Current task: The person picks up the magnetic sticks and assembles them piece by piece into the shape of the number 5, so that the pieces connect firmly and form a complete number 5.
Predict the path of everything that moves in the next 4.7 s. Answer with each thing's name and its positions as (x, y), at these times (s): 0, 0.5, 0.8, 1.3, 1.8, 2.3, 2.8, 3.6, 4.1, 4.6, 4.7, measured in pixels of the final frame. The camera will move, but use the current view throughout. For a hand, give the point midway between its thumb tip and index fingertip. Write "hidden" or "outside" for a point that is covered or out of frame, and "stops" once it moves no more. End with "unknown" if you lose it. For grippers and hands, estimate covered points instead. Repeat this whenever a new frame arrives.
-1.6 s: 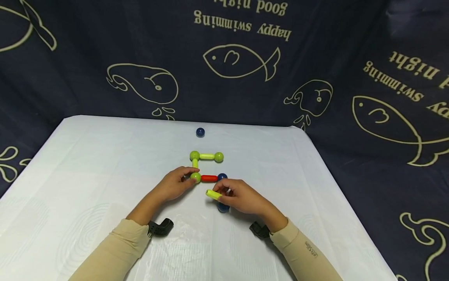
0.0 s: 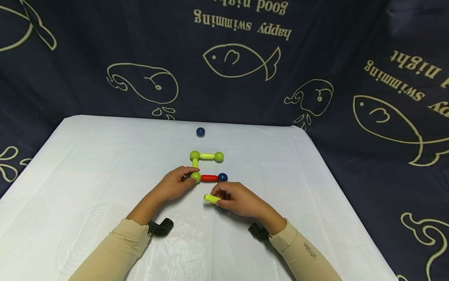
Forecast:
right hand: (214, 203) (214, 202) (213, 203) (215, 201) (223, 204) stops

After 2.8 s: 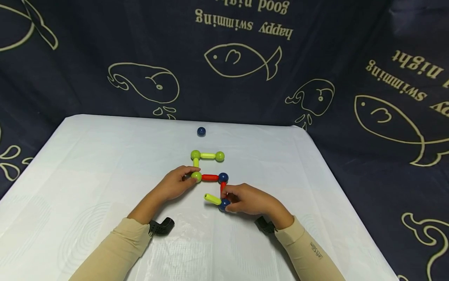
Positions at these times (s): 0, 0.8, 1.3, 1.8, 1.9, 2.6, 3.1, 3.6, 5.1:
left hand: (198, 176) (198, 176) (198, 176) (198, 176) (198, 176) (198, 176) (198, 176) (198, 176) (191, 151)

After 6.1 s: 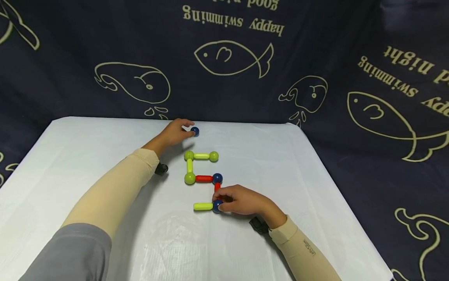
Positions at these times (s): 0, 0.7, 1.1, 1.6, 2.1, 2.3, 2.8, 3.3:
dark blue magnetic ball: (195, 131) (195, 135) (196, 138) (190, 138) (179, 153) (179, 164) (176, 192) (184, 207)
left hand: (193, 128) (192, 133) (197, 136) (190, 137) (180, 153) (180, 164) (180, 193) (185, 208)

